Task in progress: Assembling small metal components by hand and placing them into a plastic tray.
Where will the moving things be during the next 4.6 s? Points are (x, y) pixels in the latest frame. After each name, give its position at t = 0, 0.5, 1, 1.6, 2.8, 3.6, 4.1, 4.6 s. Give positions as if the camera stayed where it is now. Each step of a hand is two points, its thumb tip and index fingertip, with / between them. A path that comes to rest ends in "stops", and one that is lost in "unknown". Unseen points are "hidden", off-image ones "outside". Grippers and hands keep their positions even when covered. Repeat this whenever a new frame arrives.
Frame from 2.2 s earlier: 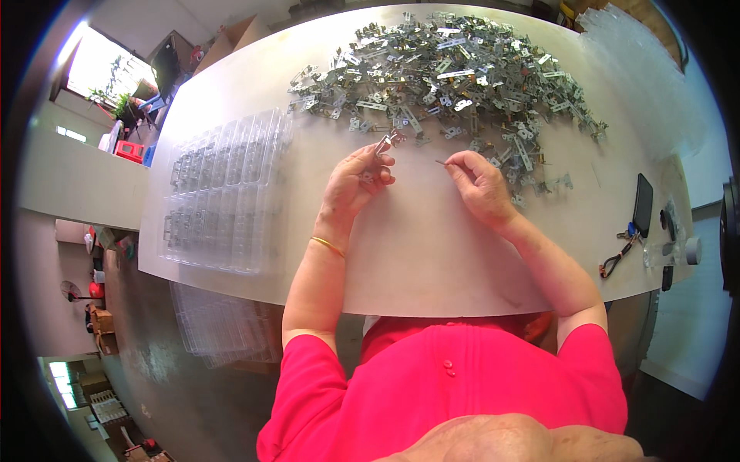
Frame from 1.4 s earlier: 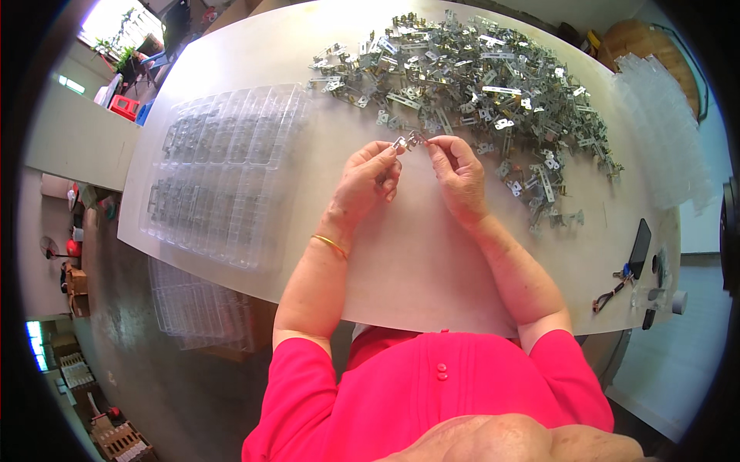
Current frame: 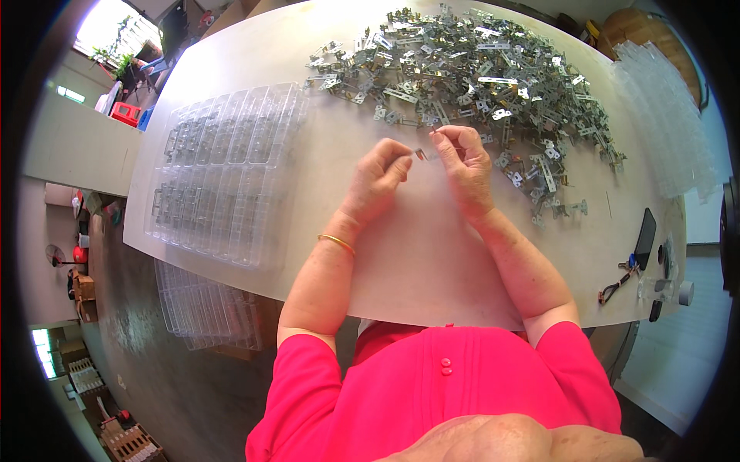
thin metal pin: (435, 132) (417, 136) (418, 137) (438, 131) (419, 137) (410, 144) stops
small metal bracket: (416, 155) (394, 139) (408, 145) (419, 160) (386, 153) (393, 147) (416, 162) (394, 143)
left hand: (408, 157)/(408, 155) (386, 142)/(391, 142) (397, 149)/(399, 146) (410, 161)/(410, 158) (377, 136)/(395, 146) (392, 144)/(398, 153) (411, 160)/(408, 165) (382, 138)/(396, 152)
right hand: (434, 139)/(433, 137) (424, 144)/(422, 145) (429, 144)/(421, 142) (437, 137)/(433, 142) (426, 143)/(423, 145) (418, 151)/(419, 150) (421, 150)/(422, 147) (419, 150)/(418, 152)

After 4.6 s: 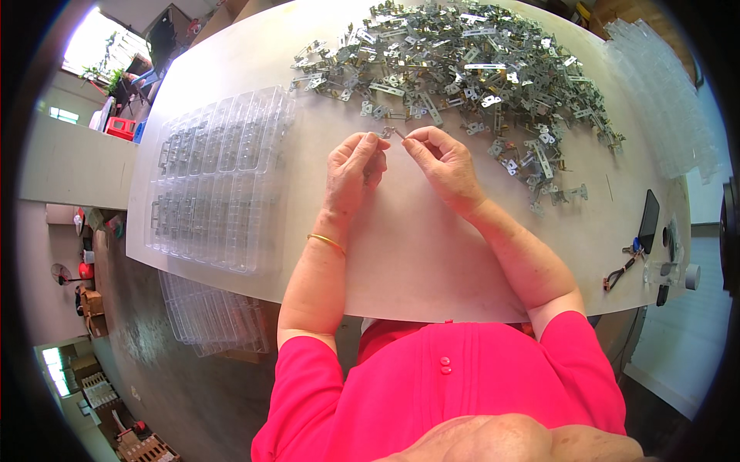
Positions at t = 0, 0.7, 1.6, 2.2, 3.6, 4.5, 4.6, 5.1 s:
thin metal pin: (400, 135) (400, 139) (416, 127) (399, 139) (429, 125) (412, 136) (410, 138) (403, 145)
small metal bracket: (383, 139) (404, 151) (398, 150) (388, 138) (420, 143) (321, 112) (271, 111) (192, 139)
left hand: (370, 134)/(386, 147) (394, 150)/(396, 157) (384, 147)/(396, 141) (387, 147)/(384, 124) (409, 159)/(411, 141) (323, 121)/(323, 122) (273, 119)/(274, 122) (197, 141)/(194, 149)
right hand: (408, 144)/(407, 146) (415, 140)/(407, 137) (423, 127)/(418, 127) (410, 146)/(411, 141) (436, 123)/(428, 122) (418, 143)/(416, 141) (416, 144)/(415, 143) (410, 150)/(411, 150)

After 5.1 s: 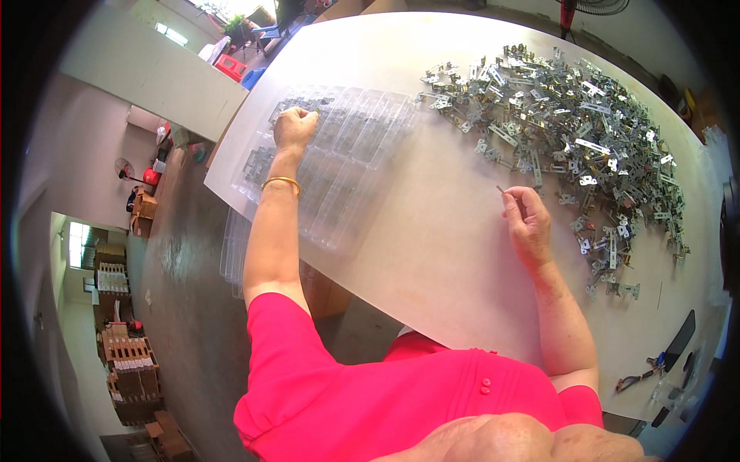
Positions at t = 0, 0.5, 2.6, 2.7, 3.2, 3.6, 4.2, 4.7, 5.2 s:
thin metal pin: (501, 191) (500, 192) (520, 178) (525, 177) (469, 225) (456, 236) (444, 248) stops
small metal bracket: hidden hidden (477, 171) (485, 167) (501, 151) (525, 144) (495, 105) (490, 132) (491, 141)
left hand: (314, 113)/(308, 119) (323, 114)/(316, 119) (471, 183)/(477, 174) (478, 178)/(481, 170) (494, 143)/(492, 132) (504, 127)/(504, 115) (470, 93)/(475, 89) (473, 127)/(471, 122) (463, 150)/(463, 141)
right hand: (506, 197)/(507, 197) (504, 200)/(506, 199) (519, 186)/(519, 186) (524, 185)/(524, 185) (482, 228)/(486, 226) (469, 244)/(473, 241) (460, 255)/(464, 252) stops

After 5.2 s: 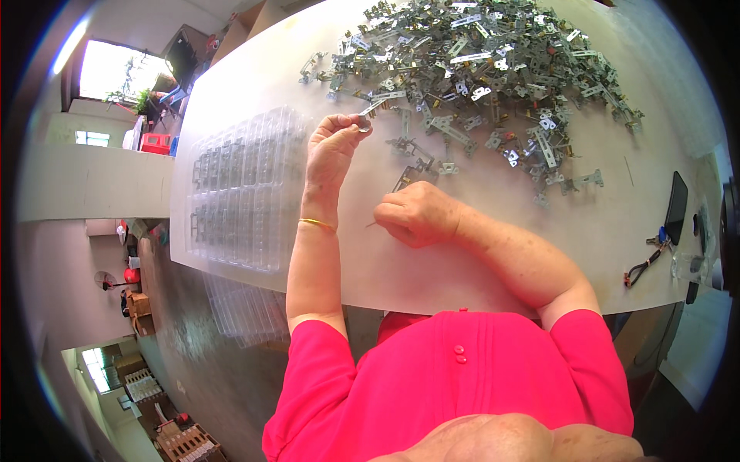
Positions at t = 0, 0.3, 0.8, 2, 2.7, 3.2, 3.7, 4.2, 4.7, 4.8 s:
thin metal pin: (371, 224) (371, 234) (374, 269) (462, 155) hidden hidden hidden hidden (478, 170) (469, 175)
small metal bracket: (375, 106) (369, 118) (394, 117) (446, 175) (450, 163) (450, 163) (449, 168) (447, 164) (428, 172) (414, 153)
left hand: (353, 128)/(348, 120) (354, 133)/(352, 127) (398, 125)/(384, 135) (434, 162)/(447, 167) (438, 157)/(446, 163) (440, 157)/(447, 162) (438, 156)/(444, 162) (432, 155)/(440, 160) (421, 156)/(431, 161) (405, 153)/(416, 157)
right hand: (388, 223)/(393, 220) (388, 231)/(394, 229) (389, 265)/(392, 261) (467, 159)/(462, 162) (468, 162)/(463, 162) (464, 164)/(460, 164) (460, 175)/(457, 175) (460, 178)/(457, 177) (483, 176)/(479, 174) (473, 178)/(470, 176)

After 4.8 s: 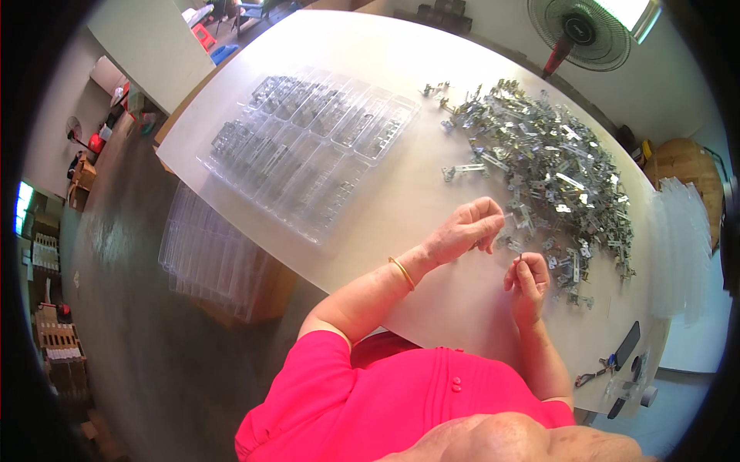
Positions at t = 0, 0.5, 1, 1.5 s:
thin metal pin: (520, 256) (489, 202) (490, 207) (488, 210)
small metal bracket: (504, 219) (457, 198) (474, 199) (483, 217)
left hand: (500, 216)/(500, 223) (459, 177)/(462, 192) (470, 194)/(467, 203) (479, 211)/(470, 213)
right hand: (522, 261)/(520, 258) (491, 215)/(489, 208) (492, 217)/(493, 214) (493, 216)/(495, 208)

